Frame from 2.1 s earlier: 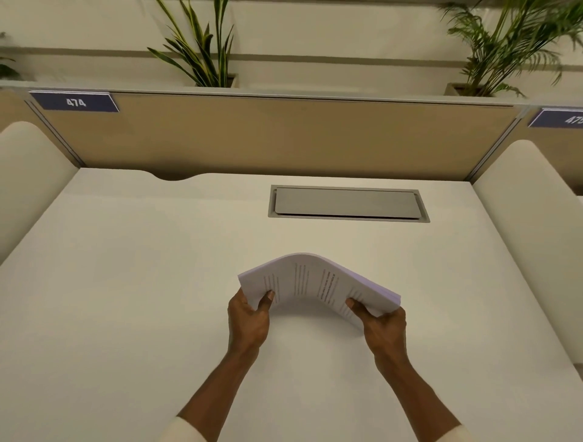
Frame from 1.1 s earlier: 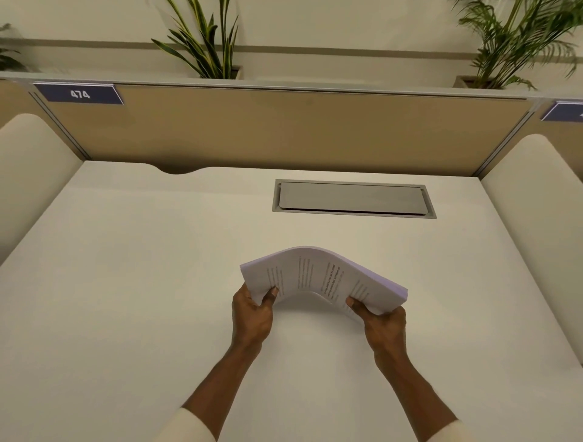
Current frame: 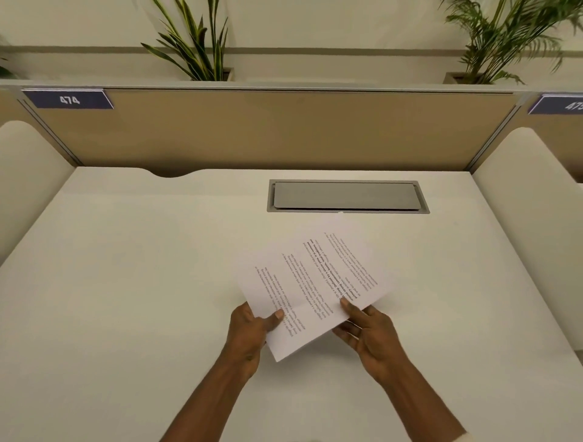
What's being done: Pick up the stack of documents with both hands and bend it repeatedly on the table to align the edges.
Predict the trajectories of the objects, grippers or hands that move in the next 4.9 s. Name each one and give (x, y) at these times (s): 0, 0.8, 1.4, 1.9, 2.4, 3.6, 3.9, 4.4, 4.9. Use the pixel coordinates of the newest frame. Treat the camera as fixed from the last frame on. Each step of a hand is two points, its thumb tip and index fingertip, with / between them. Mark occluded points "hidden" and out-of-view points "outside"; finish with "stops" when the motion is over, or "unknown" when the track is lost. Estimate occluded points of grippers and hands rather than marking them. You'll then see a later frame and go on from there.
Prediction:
stack of printed white documents: (312, 284) (327, 308) (324, 248) (316, 270) (321, 274) (316, 285) (301, 284) (309, 282) (337, 308)
left hand: (282, 314)/(276, 297) (286, 296)/(292, 285) (281, 251)/(290, 239) (282, 277)/(284, 263) (288, 283)/(285, 269) (291, 298)/(288, 281) (285, 306)/(279, 288) (293, 307)/(283, 288) (271, 304)/(268, 293)
right hand: (339, 304)/(339, 295) (354, 303)/(349, 286) (354, 259)/(358, 253) (343, 286)/(348, 284) (346, 286)/(352, 286) (347, 290)/(349, 289) (350, 314)/(348, 306) (344, 311)/(349, 296) (385, 311)/(381, 299)

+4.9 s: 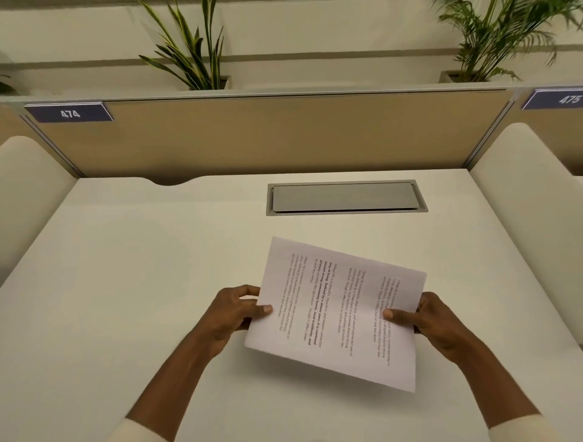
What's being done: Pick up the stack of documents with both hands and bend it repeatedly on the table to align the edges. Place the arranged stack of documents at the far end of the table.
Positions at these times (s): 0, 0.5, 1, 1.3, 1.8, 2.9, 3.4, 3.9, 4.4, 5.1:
stack of printed white documents: (337, 309) (319, 268) (315, 279) (316, 279) (318, 282) (316, 287) (337, 289) (336, 328) (352, 319) (421, 234)
left hand: (271, 307)/(268, 296) (264, 277)/(263, 265) (265, 296)/(263, 281) (265, 294)/(260, 281) (268, 297)/(263, 281) (281, 319)/(274, 303) (285, 322)/(279, 308) (293, 319)/(304, 315) (307, 307)/(315, 305) (386, 227)/(392, 230)
right hand: (384, 310)/(380, 298) (368, 278)/(375, 276) (362, 293)/(368, 291) (362, 293)/(370, 291) (363, 294)/(369, 289) (343, 308)/(344, 299) (358, 301)/(364, 288) (361, 320)/(357, 306) (377, 311)/(374, 304) (439, 227)/(441, 224)

